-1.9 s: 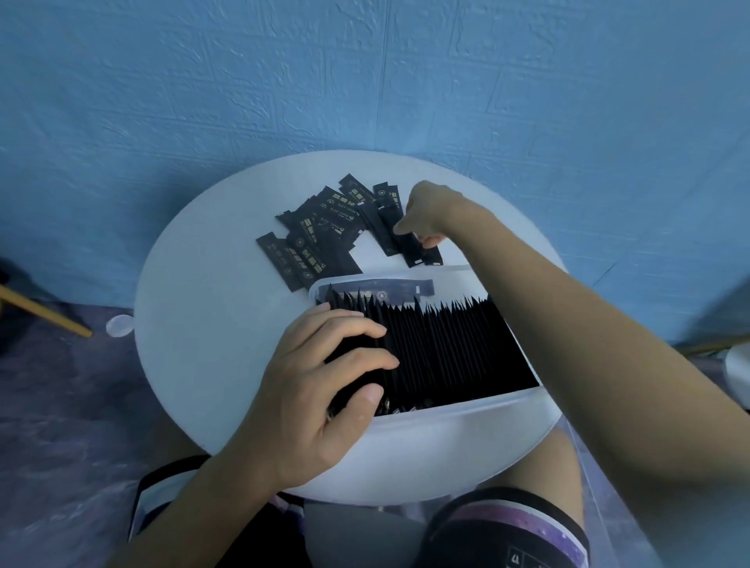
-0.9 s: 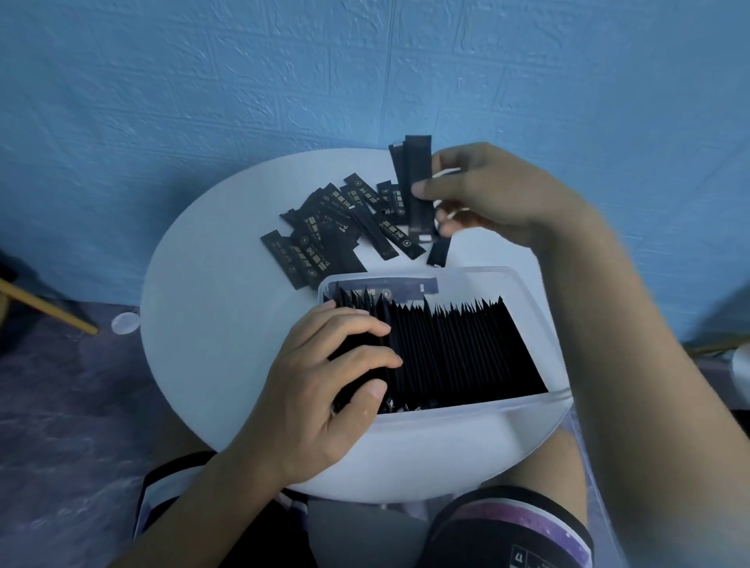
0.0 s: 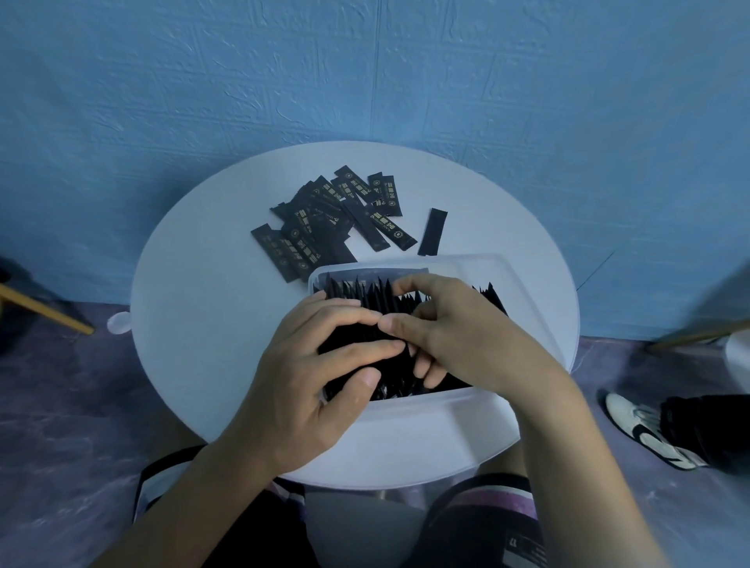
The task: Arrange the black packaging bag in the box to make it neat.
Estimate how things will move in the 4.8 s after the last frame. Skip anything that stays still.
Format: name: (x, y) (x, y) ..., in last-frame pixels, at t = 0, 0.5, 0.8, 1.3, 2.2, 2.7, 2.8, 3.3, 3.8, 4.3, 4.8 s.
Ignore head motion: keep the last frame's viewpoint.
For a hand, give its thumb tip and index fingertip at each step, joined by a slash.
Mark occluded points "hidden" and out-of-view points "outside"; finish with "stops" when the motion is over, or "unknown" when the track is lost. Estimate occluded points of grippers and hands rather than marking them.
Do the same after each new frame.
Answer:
small bunch of black sachets: (432, 232) (432, 232) (432, 232) (432, 232) (432, 232) (432, 232) (432, 232) (437, 234) (401, 212) (400, 230) (420, 309)
right hand: (382, 317)/(386, 292) (394, 311)/(406, 330) (402, 318)/(417, 346) (405, 322)/(414, 347) (400, 342)/(414, 355) (419, 278)/(427, 290) (434, 233)/(438, 245) (434, 245)/(450, 240) (397, 216)/(408, 204) (401, 236)/(398, 221) (407, 307)/(410, 290)

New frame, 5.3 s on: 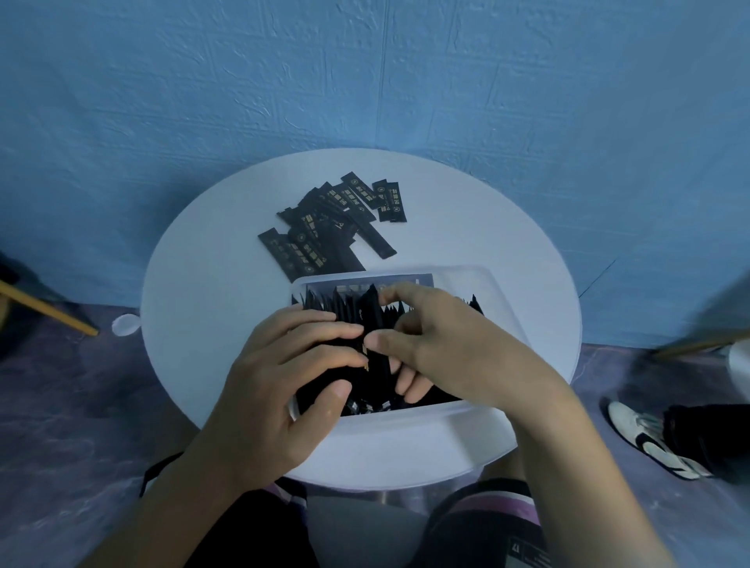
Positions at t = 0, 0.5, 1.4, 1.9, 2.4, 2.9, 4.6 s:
clear plastic box of black sachets: (407, 344) (409, 344) (399, 353) (398, 354) (395, 353) (398, 353) (392, 351)
pile of black sachets: (332, 225) (332, 225) (329, 221) (380, 213) (377, 200) (380, 218) (436, 223)
left hand: (343, 371)/(358, 359) (346, 368)/(363, 355) (332, 367)/(361, 359) (331, 367)/(360, 359) (331, 368)/(360, 358) (329, 365)/(360, 359) (321, 365)/(351, 357)
right hand: (367, 335)/(369, 305) (365, 336)/(365, 293) (306, 274)/(289, 212) (363, 271)/(348, 226) (293, 271)/(265, 266) (382, 287)/(363, 226) (414, 218)/(420, 190)

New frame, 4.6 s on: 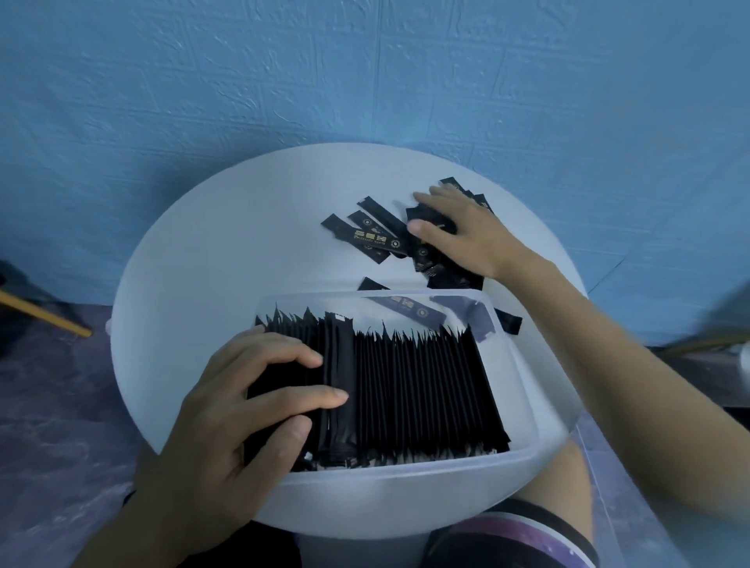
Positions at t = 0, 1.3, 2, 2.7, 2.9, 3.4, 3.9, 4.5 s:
clear plastic box of black sachets: (384, 385) (388, 371) stops
small bunch of black sachets: hidden (460, 295) (457, 265) (367, 358) (367, 359) (364, 362) (369, 360) (373, 360)
left hand: (302, 406)/(338, 392) (310, 391)/(346, 382) (317, 391)/(350, 382) (324, 393)/(353, 358) (327, 398)/(355, 360) (328, 398)/(351, 364) (347, 407)/(360, 360) (358, 398)/(373, 370)
right hand: (411, 223)/(418, 191) (446, 292)/(462, 283) (439, 253)/(451, 225) (374, 341)/(376, 289) (374, 347)/(365, 286) (365, 351)/(355, 299) (371, 342)/(365, 309) (377, 337)/(367, 306)

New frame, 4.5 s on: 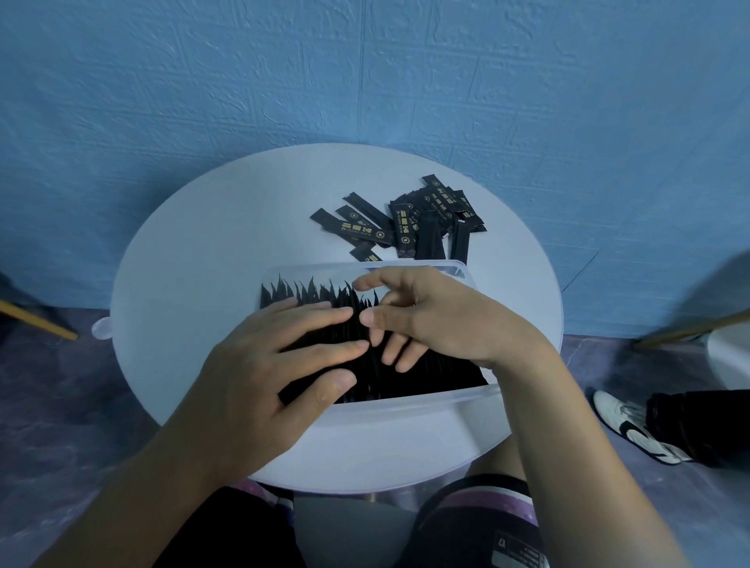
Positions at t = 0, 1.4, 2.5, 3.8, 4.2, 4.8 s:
small bunch of black sachets: (429, 237) (430, 238) (380, 328) (376, 328) hidden hidden
small bunch of black sachets: (367, 255) (367, 255) (367, 255) (367, 255) (367, 255) (387, 271)
left hand: (346, 357)/(360, 338) (346, 359)/(366, 345) (349, 364)/(364, 339) (372, 374)/(383, 338) (373, 369)/(382, 345) (366, 369)/(381, 348)
right hand: (363, 311)/(354, 285) (426, 242)/(435, 228) (374, 317)/(373, 280) (367, 320)/(364, 279) (379, 294)/(367, 266) (379, 277)/(388, 270)

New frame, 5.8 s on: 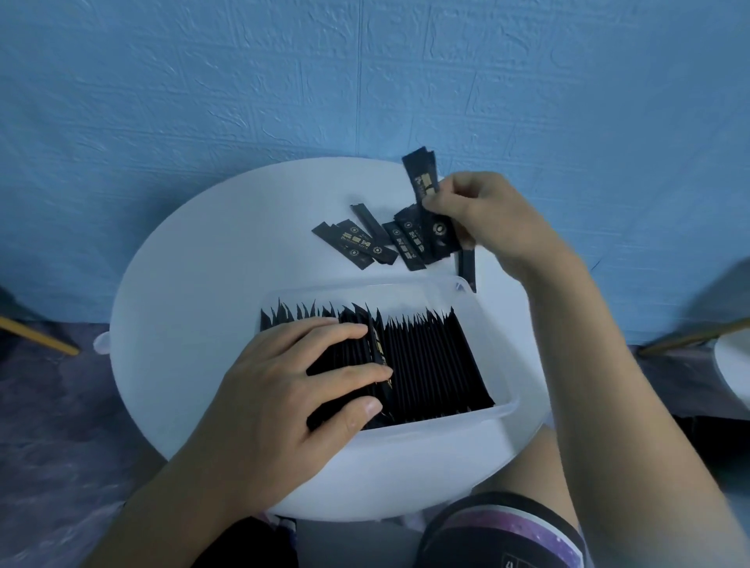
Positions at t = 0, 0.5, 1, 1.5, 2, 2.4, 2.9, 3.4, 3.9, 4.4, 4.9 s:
small bunch of black sachets: (431, 203) (390, 355) (382, 351) (385, 356) (390, 361) (396, 363) (395, 363) (391, 359) hidden hidden hidden
small bunch of black sachets: (466, 268) (466, 268) (466, 268) (466, 268) (466, 268) (466, 268) (466, 268) (466, 268) (467, 262) (444, 238) (416, 241)
left hand: (367, 392)/(382, 371) (366, 392)/(381, 365) (364, 395)/(385, 362) (367, 393)/(390, 365) (367, 394)/(389, 367) (370, 393)/(391, 367) (369, 392)/(393, 368) (380, 398)/(391, 371) (373, 386)/(387, 367) (367, 366)/(383, 350) (367, 365)/(383, 352)
right hand: (423, 204)/(443, 211) (380, 338)/(387, 324) (374, 334)/(385, 326) (380, 331)/(382, 321) (385, 343)/(400, 354) (392, 342)/(410, 367) (396, 366)/(407, 373) (393, 350)/(397, 351) (463, 249)/(475, 252) (436, 240)/(450, 238) (411, 246)/(420, 240)

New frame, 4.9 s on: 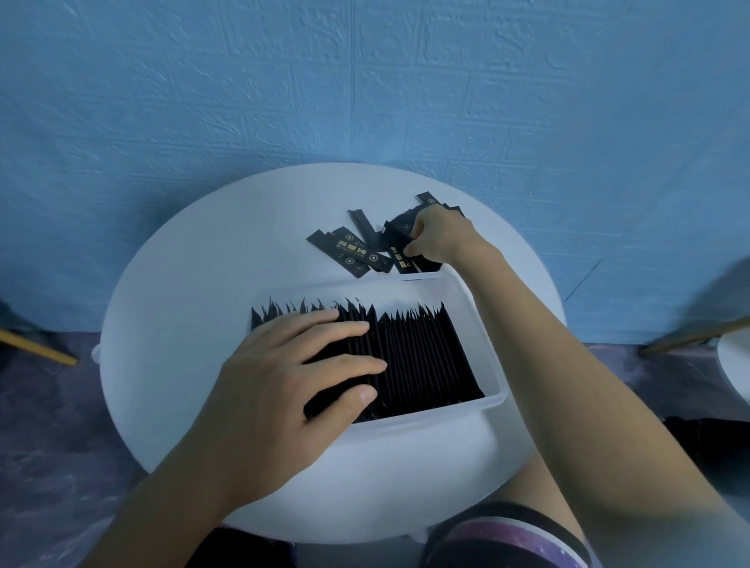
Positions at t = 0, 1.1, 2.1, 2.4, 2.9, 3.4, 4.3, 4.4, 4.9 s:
small bunch of black sachets: (412, 248) (404, 255) (388, 349) (381, 347) (382, 351) (383, 353) stops
right hand: (408, 253)/(417, 247) (407, 266)/(420, 256) (375, 334)/(377, 301) (366, 332)/(373, 298) (375, 336)/(374, 295) (375, 341)/(384, 323) (380, 347)/(400, 359) (379, 347)/(399, 355) (381, 361)/(396, 361)

